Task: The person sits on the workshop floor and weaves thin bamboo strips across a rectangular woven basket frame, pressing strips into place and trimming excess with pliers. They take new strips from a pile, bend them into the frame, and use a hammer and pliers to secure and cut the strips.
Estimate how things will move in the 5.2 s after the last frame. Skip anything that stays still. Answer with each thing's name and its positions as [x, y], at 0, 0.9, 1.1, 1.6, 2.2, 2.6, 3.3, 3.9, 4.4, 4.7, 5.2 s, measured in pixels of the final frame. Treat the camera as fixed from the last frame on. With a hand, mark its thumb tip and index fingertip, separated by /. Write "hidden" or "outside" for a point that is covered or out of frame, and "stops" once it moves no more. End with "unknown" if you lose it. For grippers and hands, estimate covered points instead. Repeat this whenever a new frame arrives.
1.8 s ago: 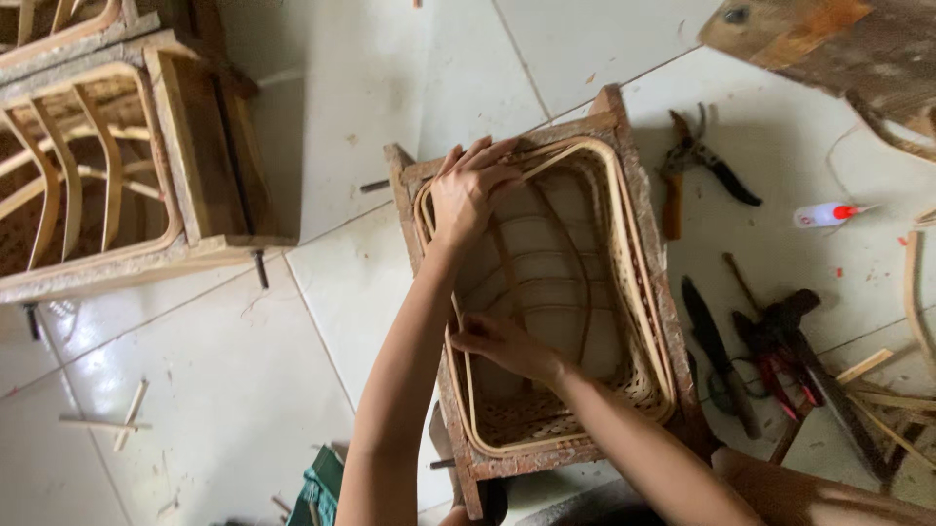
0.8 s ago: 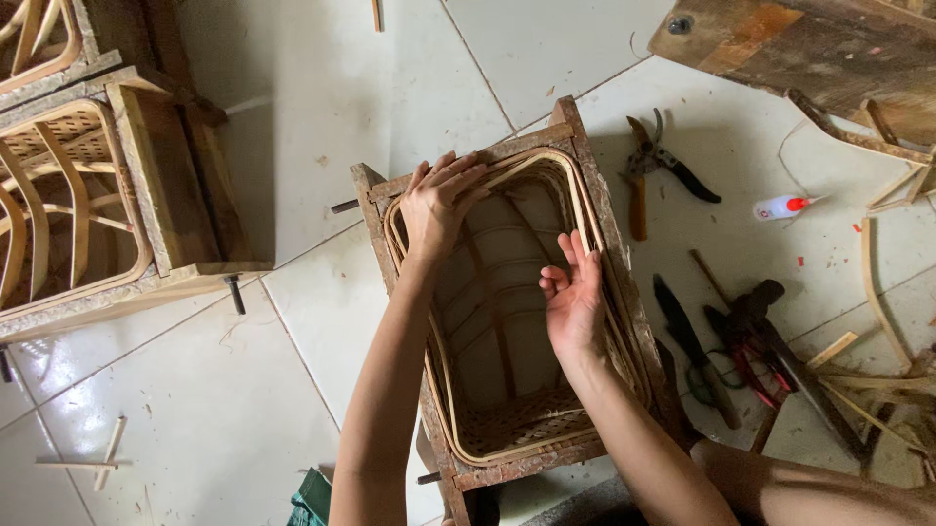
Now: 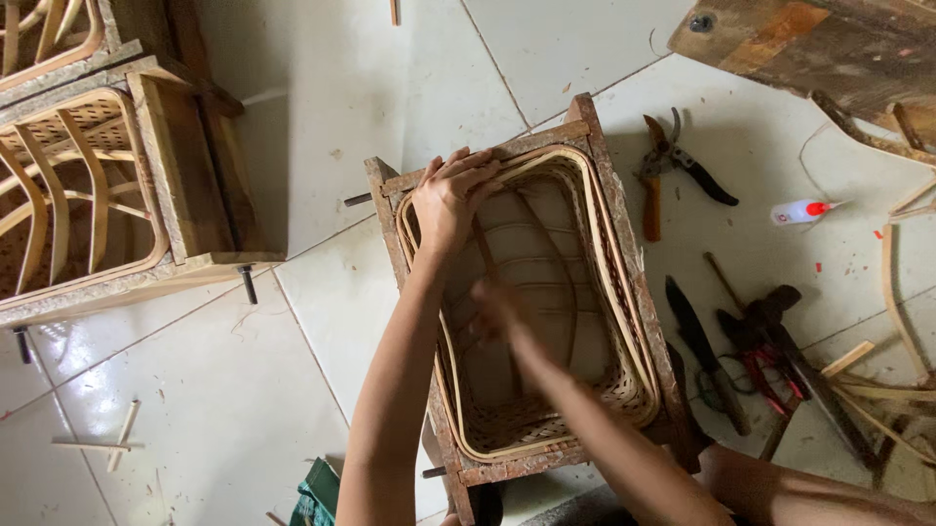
bent bamboo strip: [724, 281] [724, 281] [724, 281] [724, 281] [724, 281] [724, 281] [730, 289] [740, 302] [618, 314] [596, 310] [599, 309]
left hand: [497, 182]/[494, 160] [494, 181]/[490, 162] [494, 179]/[491, 165] [492, 178]/[489, 164] [493, 176]/[490, 162] [491, 181]/[489, 166] [487, 195]/[486, 180] [492, 188]/[490, 174] [492, 183]/[489, 171] stops
right hand: [492, 294]/[478, 286] [610, 256]/[579, 238] [599, 261]/[572, 242] [509, 189]/[499, 144] [523, 156]/[490, 141] [514, 162]/[487, 139] [741, 278]/[737, 283] [752, 267]/[761, 246] [564, 139]/[556, 156] [545, 157]/[541, 172] [520, 189]/[520, 200]

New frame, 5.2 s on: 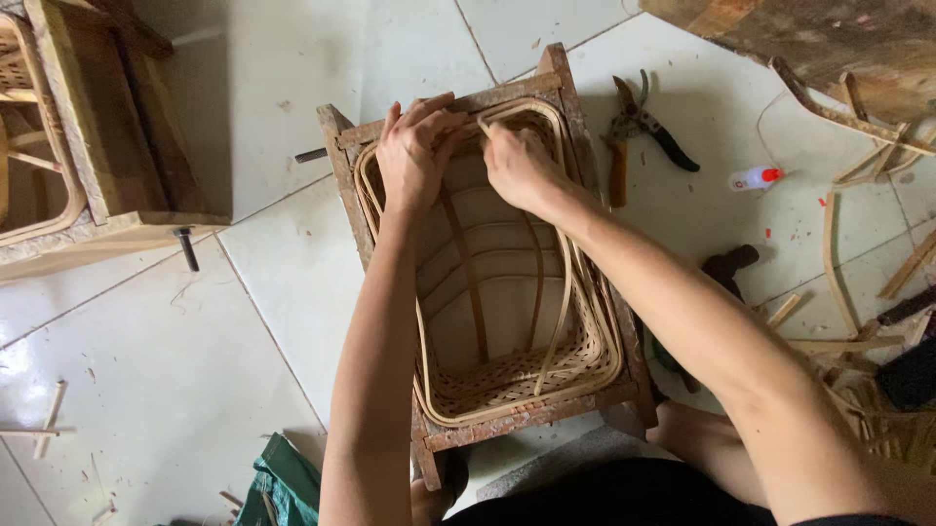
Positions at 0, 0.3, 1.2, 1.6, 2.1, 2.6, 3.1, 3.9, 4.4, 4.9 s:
woven basket in wooden frame: [488, 263] [489, 263] [481, 280] [470, 275] [473, 266] [470, 271] [476, 273] [485, 271] [484, 259] [483, 260]
bent bamboo strip: [566, 263] [566, 262] [539, 265] stops
bent bamboo strip: hidden hidden hidden hidden hidden hidden [810, 363] [531, 275] [498, 259] [516, 258]
left hand: [461, 131]/[460, 115] [462, 130]/[462, 114] [426, 148]/[424, 139] [418, 146]/[420, 138] [417, 147]/[419, 142] [409, 153]/[412, 147] [414, 165]/[420, 151] [426, 139]/[421, 123] [425, 135]/[423, 119] [418, 131]/[422, 117]
right hand: [490, 142]/[490, 154] [490, 154]/[492, 164] [833, 221]/[831, 222] [805, 239]/[825, 246] [791, 234]/[821, 241] [822, 287]/[828, 284] [839, 345]/[835, 336] [446, 99]/[433, 112] [456, 120]/[442, 138] [459, 185]/[467, 162]

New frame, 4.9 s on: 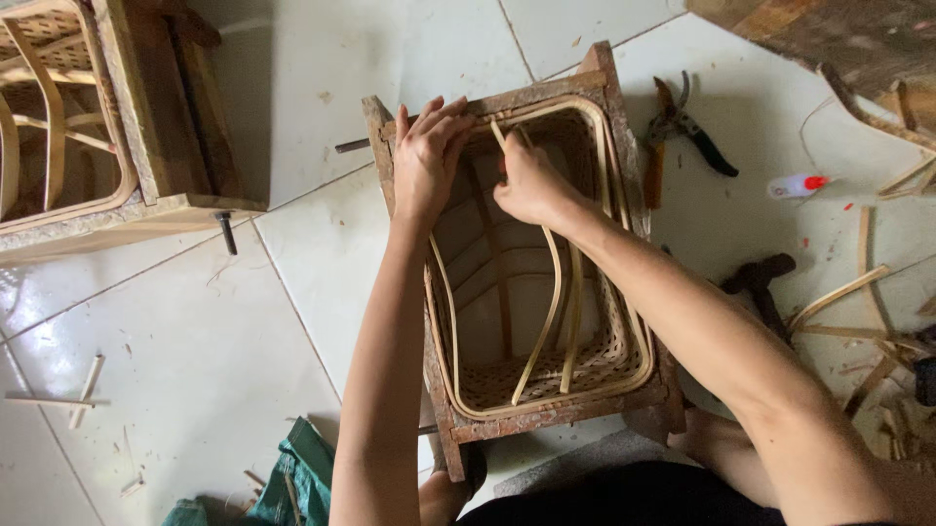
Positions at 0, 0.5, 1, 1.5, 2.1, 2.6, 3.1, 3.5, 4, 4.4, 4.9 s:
woven basket in wooden frame: [521, 260] [523, 257] [522, 259] [518, 268] [514, 271] [528, 283] [533, 271] stops
red-handled pliers: [738, 335] [738, 335] [738, 335] [738, 335] [738, 335] [739, 333] [787, 288] [542, 202] [546, 189] stops
left hand: [464, 130]/[469, 116] [465, 129]/[470, 115] [463, 129]/[469, 115] [494, 131]/[502, 117] [495, 136]/[495, 124] [466, 145]/[477, 134] [431, 160]/[469, 121] [441, 160]/[470, 115] [443, 153]/[470, 114] stops
right hand: [499, 185]/[508, 162] [499, 189]/[505, 177] [491, 186]/[501, 176] [679, 110]/[685, 104] [674, 174]/[681, 154] [730, 368]/[732, 349] [775, 304]/[735, 291] [537, 233]/[553, 225] [534, 205]/[554, 208] [532, 196]/[542, 212] [537, 199]/[551, 200]

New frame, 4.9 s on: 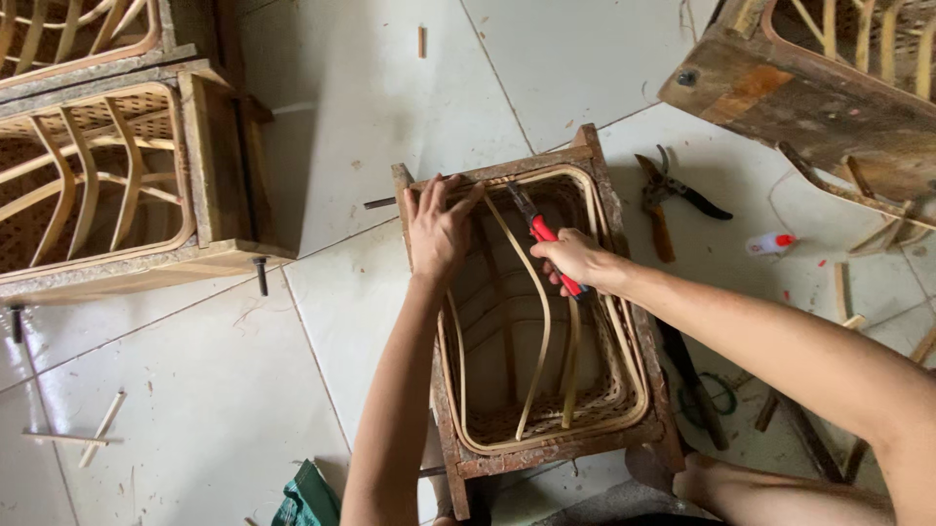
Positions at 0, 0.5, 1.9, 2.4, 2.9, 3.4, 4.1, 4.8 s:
red-handled pliers: [544, 240] [563, 240] [548, 241] [544, 236] [575, 241] [718, 327] [675, 298] [585, 237]
left hand: [461, 216]/[479, 185] [502, 192]/[510, 177] [457, 200]/[478, 184] [461, 205]/[478, 184] [438, 205]/[453, 188] [466, 376]/[414, 325] [477, 236]/[487, 208] [538, 192]/[548, 165]
right hand: [537, 253]/[550, 255] [553, 248]/[568, 256] [539, 257]/[555, 261] [540, 254]/[562, 229] [572, 251]/[574, 249] [714, 344]/[721, 319] [673, 311]/[648, 299] [577, 238]/[583, 243]

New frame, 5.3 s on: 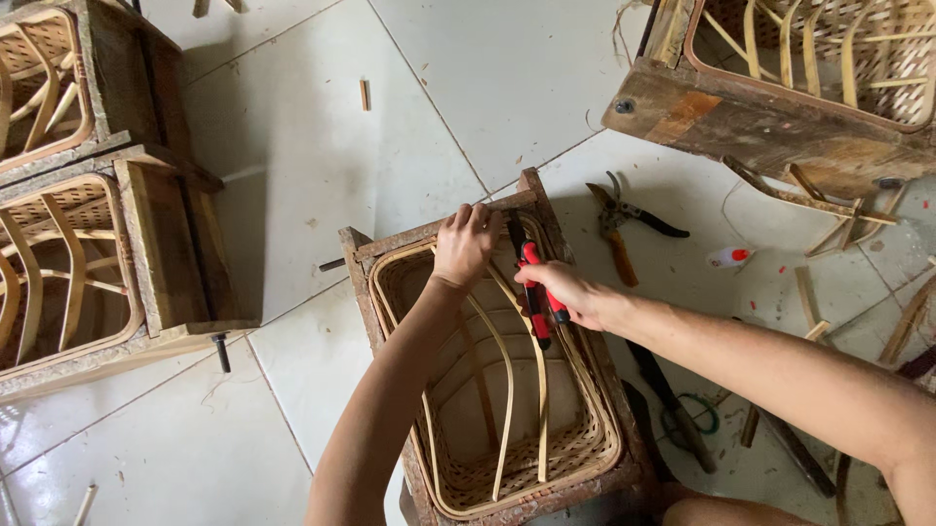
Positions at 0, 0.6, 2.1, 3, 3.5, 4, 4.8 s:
woven basket in wooden frame: [491, 365] [495, 364] [496, 352] [485, 363] [496, 355] [493, 350] [477, 322]
red-handled pliers: [532, 281] [540, 275] [429, 254] [689, 376] [687, 372] [687, 372] [703, 388]
left hand: [487, 233]/[492, 216] [489, 233]/[489, 223] [424, 379]/[364, 344] [381, 409]/[436, 385] [394, 380]/[424, 359] [380, 347]/[416, 323] [480, 440]/[459, 400]
right hand: [520, 274]/[523, 285] [525, 275]/[529, 284] [445, 275]/[421, 224] [665, 427]/[669, 394] [625, 473]/[610, 391] [638, 466]/[625, 365] [691, 372]/[704, 332]

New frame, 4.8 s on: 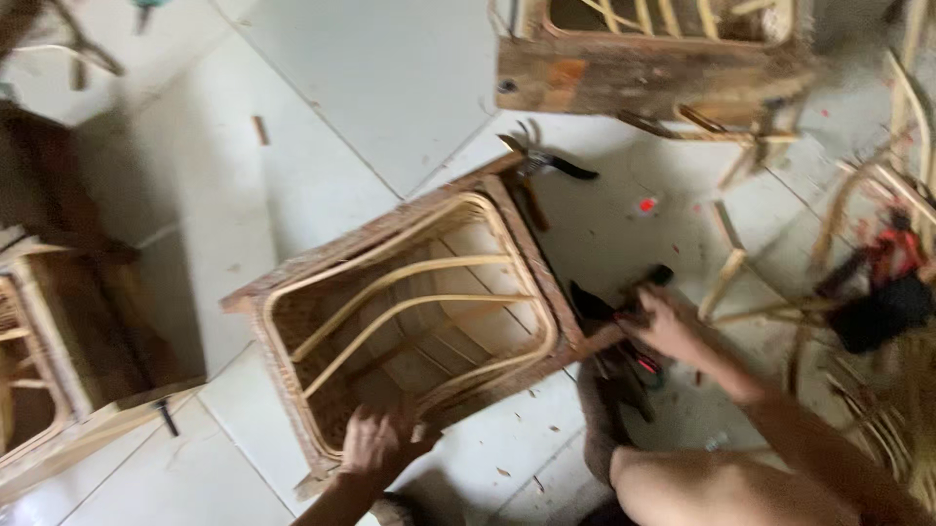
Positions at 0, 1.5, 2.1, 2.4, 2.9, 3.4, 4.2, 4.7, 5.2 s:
woven basket in wooden frame: [409, 321] [424, 352] stops
red-handled pliers: [632, 333] [493, 282] [479, 278] [477, 275] [479, 274] [492, 271] [484, 265] [484, 283] [483, 277]
left hand: [433, 433]/[407, 400] [438, 226]/[447, 205] [442, 226]/[449, 207] [444, 232]/[450, 205] [443, 231]/[450, 202] [435, 226]/[434, 214] [434, 236]/[438, 208] [447, 227]/[464, 205] [450, 233]/[465, 217]
right hand: [623, 320]/[626, 279] [494, 290]/[487, 296] [470, 266]/[470, 288] [471, 265]/[469, 287] [470, 263]/[472, 287] [486, 275]/[490, 286] [471, 260]/[479, 273] [485, 275]/[473, 287] [482, 274]/[473, 283]

